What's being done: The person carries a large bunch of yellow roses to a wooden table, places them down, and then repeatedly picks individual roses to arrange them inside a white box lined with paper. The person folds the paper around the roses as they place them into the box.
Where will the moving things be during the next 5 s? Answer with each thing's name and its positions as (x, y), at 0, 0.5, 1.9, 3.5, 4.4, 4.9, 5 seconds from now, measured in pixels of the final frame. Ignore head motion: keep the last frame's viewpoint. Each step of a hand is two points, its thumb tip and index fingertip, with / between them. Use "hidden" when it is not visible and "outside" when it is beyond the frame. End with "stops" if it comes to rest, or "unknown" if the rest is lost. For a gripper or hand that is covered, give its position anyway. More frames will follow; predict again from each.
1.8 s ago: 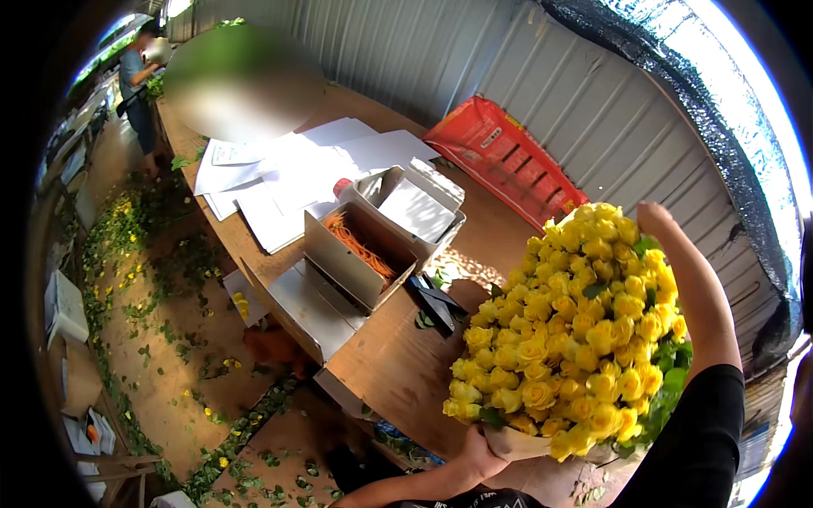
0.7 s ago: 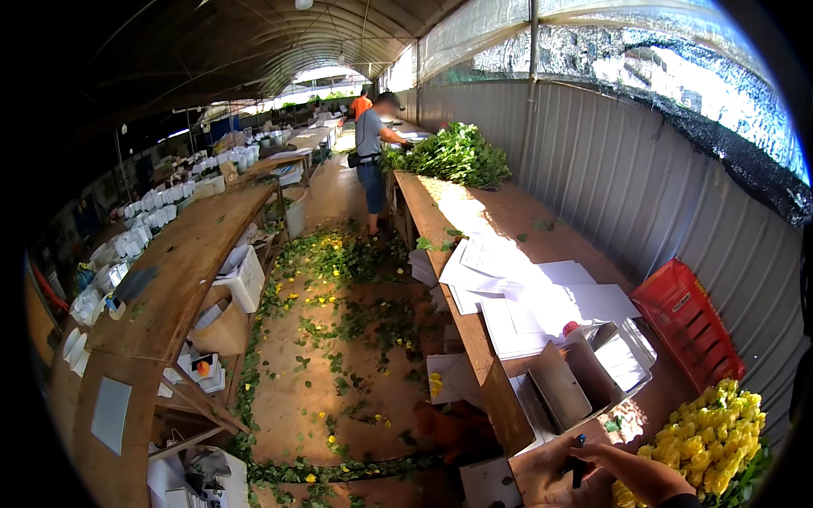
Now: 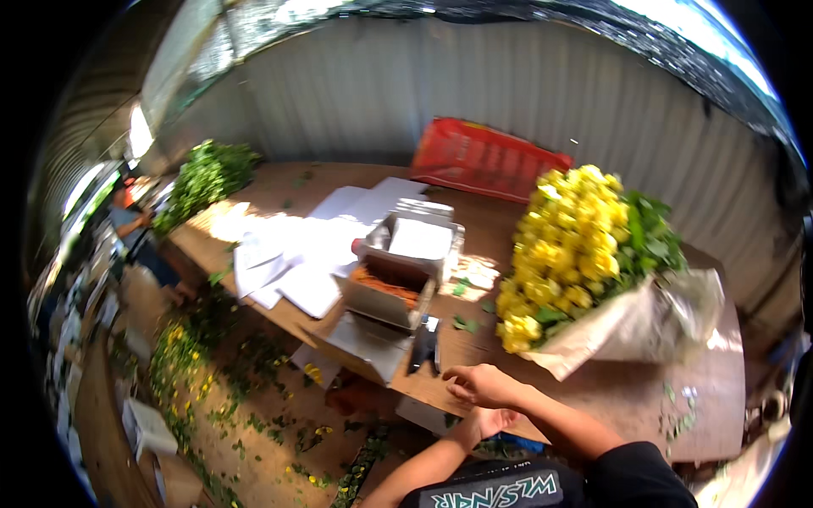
large bunch of yellow roses: (591, 264) (558, 252) (554, 308) stops
beige wrapping sheet: (635, 324) (608, 305) (456, 440) stops
brown tie cord: (661, 302) (629, 270) (590, 291) (627, 314) (580, 313) (664, 207) (664, 207)
left hand: (500, 392)/(514, 398) (482, 335)/(494, 328) (491, 335)/(501, 336) (618, 306)/(615, 297) (605, 336)/(604, 311) (588, 431)/(584, 426) (584, 448)/(581, 441)
right hand: (454, 391)/(451, 380) (675, 359)/(669, 355) (695, 360)/(695, 361) (688, 351)/(682, 348) (626, 276)/(625, 272) (695, 193)/(687, 193) (702, 193)/(695, 189)

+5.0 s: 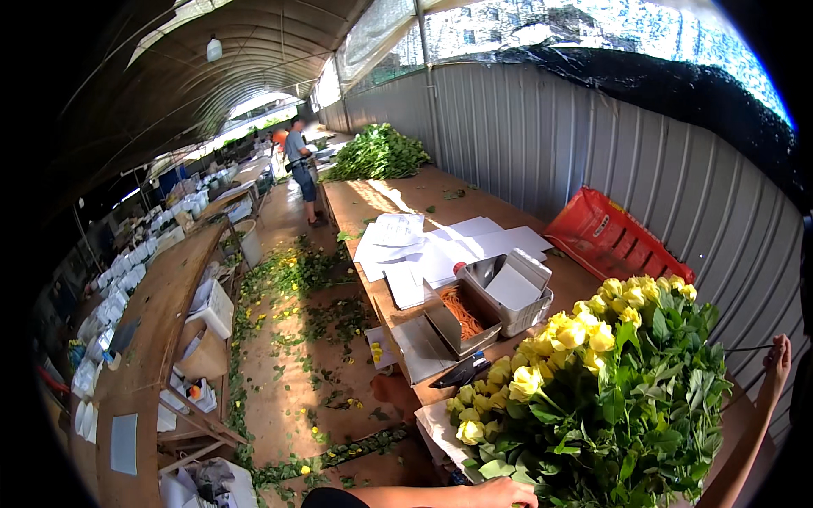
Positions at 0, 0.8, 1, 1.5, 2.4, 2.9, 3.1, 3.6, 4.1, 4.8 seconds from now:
large bunch of yellow roses: (603, 391) (603, 391) (603, 391) (603, 391) (617, 377) (601, 376) (604, 377) (605, 371) (615, 366) (615, 355)
beige wrapping sheet: (445, 434) (445, 434) (445, 434) (461, 450) (541, 444) (495, 427) stops
left hand: outside (442, 500)/outside (463, 485)/(475, 475) (461, 425)/(482, 434) (549, 385)/(561, 384) (486, 405)/(498, 414) (456, 414)/(465, 422) (511, 428)/(517, 437) (525, 408)/(534, 415) (532, 400)/(541, 392)
right hand: (783, 343)/(779, 336) (773, 404)/(771, 398) (749, 470)/(752, 457) (479, 502)/(489, 485) (586, 440)/(592, 432) (533, 450)/(547, 443) (564, 432)/(565, 431) (530, 454)/(530, 451) (540, 440)/(537, 435) (550, 431)/(554, 424)

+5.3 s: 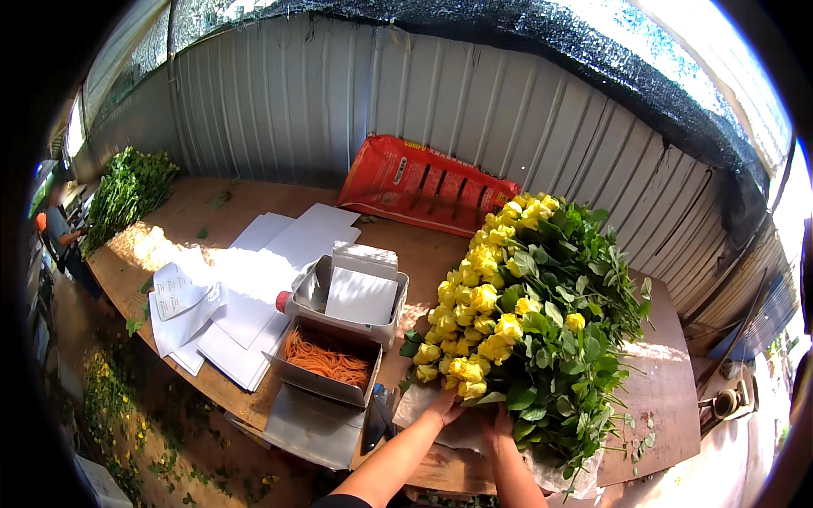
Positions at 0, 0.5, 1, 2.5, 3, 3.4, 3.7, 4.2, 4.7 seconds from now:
large bunch of yellow roses: (533, 317) (501, 302) stops
small square white card: (360, 297) (360, 297) (360, 297) hidden hidden hidden (513, 342) (519, 406) (524, 402)
glossy printed label sheet: (185, 301) (185, 301) (185, 301) (167, 307) (157, 293) stops
stack of wide white paper sheets: (273, 298) (273, 298) (273, 298) (273, 298) (273, 298) (265, 315) (281, 317) (259, 294) (255, 292)
left hand: (464, 384)/(459, 371) (436, 415)/(436, 403) (358, 485)/(370, 474) (225, 315)/(220, 302) (200, 330)/(202, 316) (235, 358)/(241, 341) (263, 384)/(268, 360) (250, 356)/(252, 336) (190, 321)/(182, 305)
right hand: (493, 403)/(494, 398) (477, 439)/(473, 442) (410, 418)/(404, 421) unknown

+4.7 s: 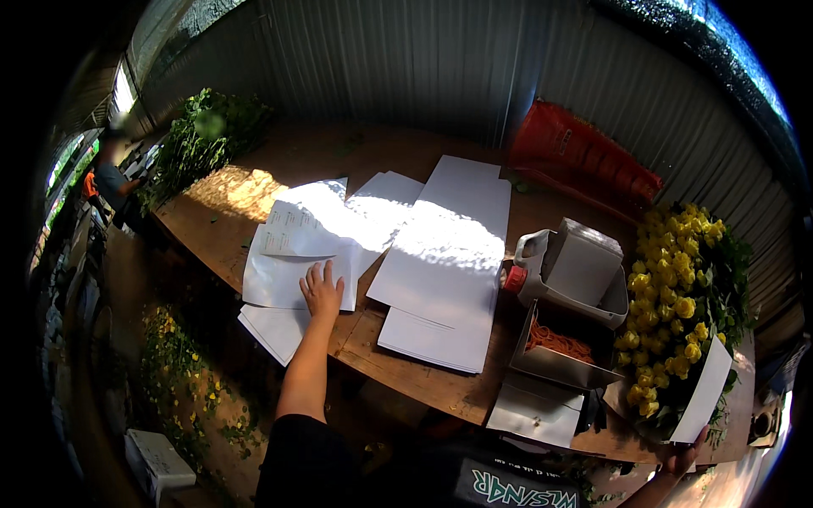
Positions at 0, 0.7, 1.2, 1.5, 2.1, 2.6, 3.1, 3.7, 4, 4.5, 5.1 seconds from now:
small square white card: (704, 391) (696, 354) (684, 352) (679, 351) (572, 295) (540, 308) (589, 318) (460, 290) (443, 290) (475, 255) (430, 266)
glossy printed label sheet: (300, 248) (329, 249) (283, 235) (271, 165) (269, 193) stops
long white paper sheet: (371, 229) (371, 229) (371, 229) (371, 229) (331, 244) (350, 226) (350, 220) (340, 240) (345, 231) (333, 226) (407, 310)
stack of wide white paper sheets: (445, 260) (445, 260) (445, 260) (445, 260) (445, 260) (445, 260) (457, 231) (422, 208) stops
left hand: (341, 283)/(330, 262) (290, 230)/(283, 231) (237, 206)/(234, 205) (233, 176)/(226, 176) (329, 331)/(320, 303) (360, 271)/(360, 272) (411, 244)/(405, 244) (336, 340)/(327, 310) (348, 329)/(333, 300) (358, 262)/(348, 265) (368, 279)/(367, 283)
right hand: (700, 431)/(701, 418) (715, 400)/(717, 386) (708, 402)/(705, 390) (697, 400)/(701, 391) (636, 340)/(633, 322) (601, 348)/(596, 335) (632, 367)/(626, 354) (523, 324)/(516, 314) (503, 314)/(493, 305) (522, 302)/(512, 297) (462, 278)/(459, 276)

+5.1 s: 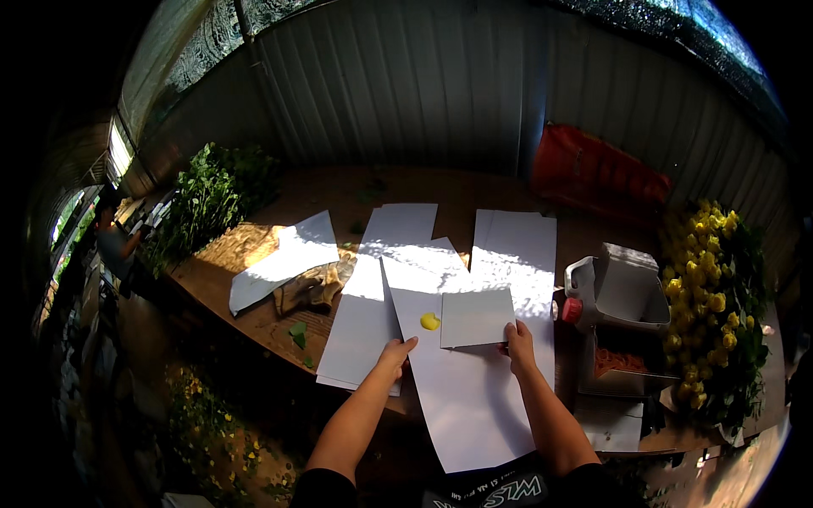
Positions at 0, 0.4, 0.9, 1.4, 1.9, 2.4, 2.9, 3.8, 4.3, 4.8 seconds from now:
small square white card: (478, 317) (444, 285) (369, 323) (359, 283) (593, 208) (600, 417) (588, 418) (598, 406) (603, 408) (604, 405)
long white paper sheet: (457, 362) (368, 352) (374, 373) (365, 349) (610, 297) (611, 392) (594, 409) (602, 388) stops
left hand: (415, 338)/(413, 342) (339, 297)/(339, 299) (339, 322)/(348, 322) (332, 285)/(343, 277) (566, 224)/(568, 216) (574, 432)/(572, 427) (558, 434)/(539, 421) (557, 419)/(547, 410) (576, 417)/(575, 398) (629, 354)/(626, 351)
right hand: (509, 323)/(504, 322) (484, 297)/(475, 296) (403, 330)/(400, 337) (432, 302)/(441, 294) (718, 342)/(710, 311) (667, 424)/(663, 414) (606, 427)/(602, 405) (609, 456)/(596, 447) (585, 430)/(580, 407) (602, 404)/(596, 391)

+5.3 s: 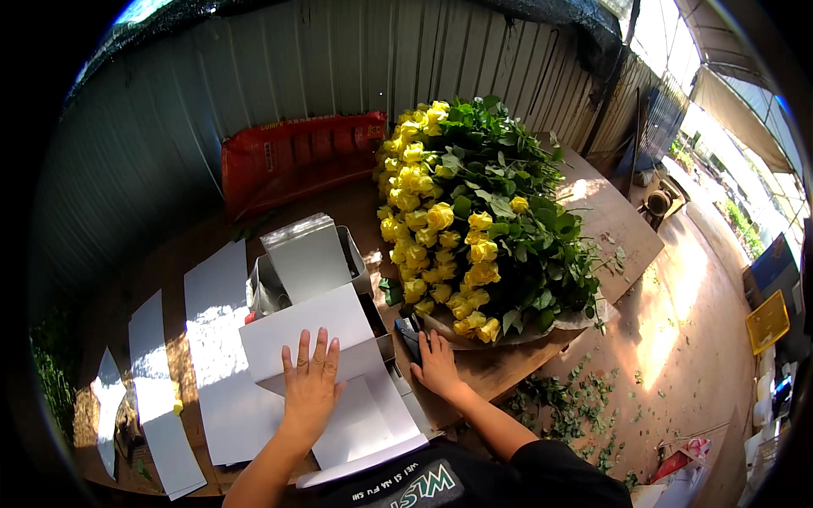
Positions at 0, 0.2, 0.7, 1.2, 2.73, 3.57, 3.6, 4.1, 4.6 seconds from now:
black stapler: (410, 338) (405, 329) (397, 364) stops
long white paper sheet: (340, 387) (337, 371) (330, 407) stops
single yellow rose: (518, 204) (518, 204) (511, 221) (581, 290) (479, 387) (492, 364) (493, 364) (497, 341) (476, 372)
single yellow rose: (488, 330) (488, 330) (488, 330) (488, 330) (488, 330) (485, 340) (485, 340) (482, 330) (453, 374)
left hand: (341, 385)/(335, 345) (395, 468)/(393, 427) (371, 484)/(385, 463) (384, 477)/(392, 459) (390, 493)/(399, 479) (393, 492)/(402, 484) (393, 492)/(402, 483) (395, 494)/(405, 480) (399, 493)/(408, 485)
right hand: (414, 365)/(423, 334) (426, 339)/(425, 318) (526, 230)/(523, 221) (585, 290)/(581, 280) (482, 397)/(486, 386) (497, 374)/(488, 340) (498, 372)/(489, 339) (493, 343)/(499, 330) (480, 374)/(478, 361)

